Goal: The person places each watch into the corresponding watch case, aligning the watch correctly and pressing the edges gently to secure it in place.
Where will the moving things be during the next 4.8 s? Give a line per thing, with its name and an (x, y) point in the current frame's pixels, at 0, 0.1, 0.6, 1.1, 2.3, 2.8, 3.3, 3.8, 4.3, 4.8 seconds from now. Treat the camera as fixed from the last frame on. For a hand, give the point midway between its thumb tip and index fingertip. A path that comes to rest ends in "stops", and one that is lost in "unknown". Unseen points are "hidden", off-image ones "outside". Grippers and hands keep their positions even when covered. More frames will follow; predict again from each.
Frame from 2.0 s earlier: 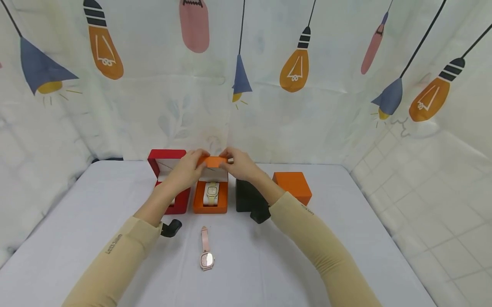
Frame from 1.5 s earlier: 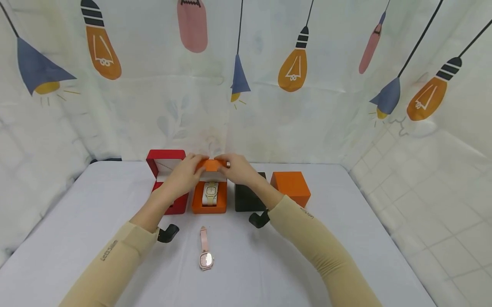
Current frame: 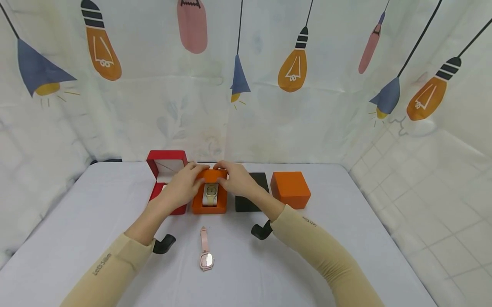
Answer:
left hand: (197, 175) (197, 176) (197, 179) (196, 180) (196, 186) (196, 187) (195, 192) stops
right hand: (206, 175) (206, 175) (205, 178) (205, 180) (205, 185) (206, 186) (207, 192) (206, 194) (206, 196) (205, 202)

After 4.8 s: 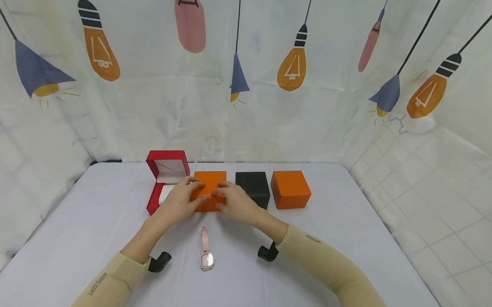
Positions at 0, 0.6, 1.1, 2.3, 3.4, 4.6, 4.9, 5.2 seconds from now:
left hand: (196, 193) (192, 193) (179, 190) (160, 193) (157, 198) stops
right hand: (205, 202) (205, 210) (207, 224) (206, 249) (200, 254) (197, 256) (196, 255) (199, 250)

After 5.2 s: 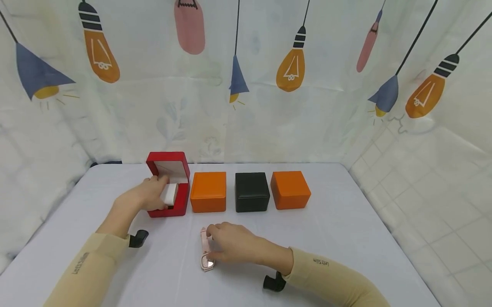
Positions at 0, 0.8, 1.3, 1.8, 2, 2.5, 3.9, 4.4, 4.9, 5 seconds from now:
white watch cushion: (169, 194) (164, 191) (164, 191) (167, 190) (168, 190) (175, 191) (206, 199) (216, 200) (222, 200) (223, 200)
pink wristwatch: (206, 255) (205, 254) (203, 255) (201, 253) (202, 244) (211, 225) (234, 201) stops
left hand: (159, 198) (154, 196) (154, 196) (156, 195) (158, 195) (165, 196) (196, 201) (207, 203) (212, 202) (213, 202)
right hand: (199, 251) (196, 260) (195, 261) (194, 259) (196, 253) (203, 232) (227, 200) stops

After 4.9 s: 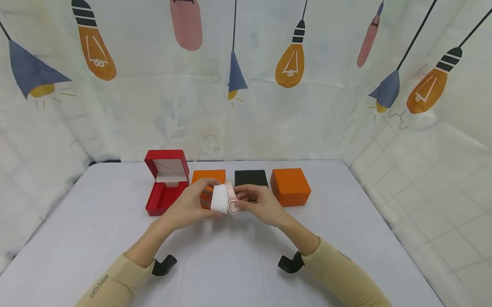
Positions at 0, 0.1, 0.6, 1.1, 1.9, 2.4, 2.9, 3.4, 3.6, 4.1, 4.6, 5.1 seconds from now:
white watch cushion: (221, 199) (221, 199) (221, 196) (222, 194) (223, 191) (224, 190) (225, 190) (230, 195) (231, 197) (231, 200) stops
pink wristwatch: (233, 201) (232, 201) (229, 200) (229, 194) (232, 191) (233, 190) (232, 194) (236, 200) (238, 202) (238, 205) stops
left hand: (211, 201) (212, 201) (212, 198) (212, 196) (210, 190) (210, 188) (212, 190) (218, 196) (219, 198) stops

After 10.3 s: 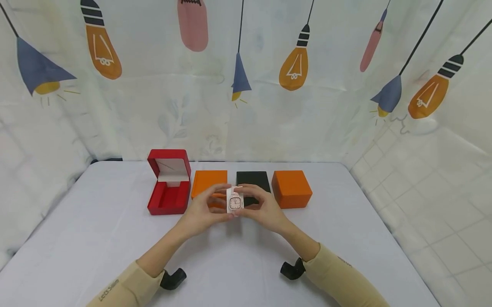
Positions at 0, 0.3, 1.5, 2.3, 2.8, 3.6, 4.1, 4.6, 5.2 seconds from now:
white watch cushion: (235, 200) (234, 201) (210, 194) (182, 189) (171, 189) (169, 191) stops
pink wristwatch: (235, 203) (234, 204) (208, 196) (179, 190) (169, 190) (167, 192) stops
left hand: (224, 202) (223, 203) (197, 194) (169, 189) (156, 187) (156, 190) (157, 193) (155, 194) (138, 174)
right hand: (226, 203) (227, 205) (231, 208) (229, 211) (228, 213) (222, 212) (218, 211) (217, 208) (210, 192)

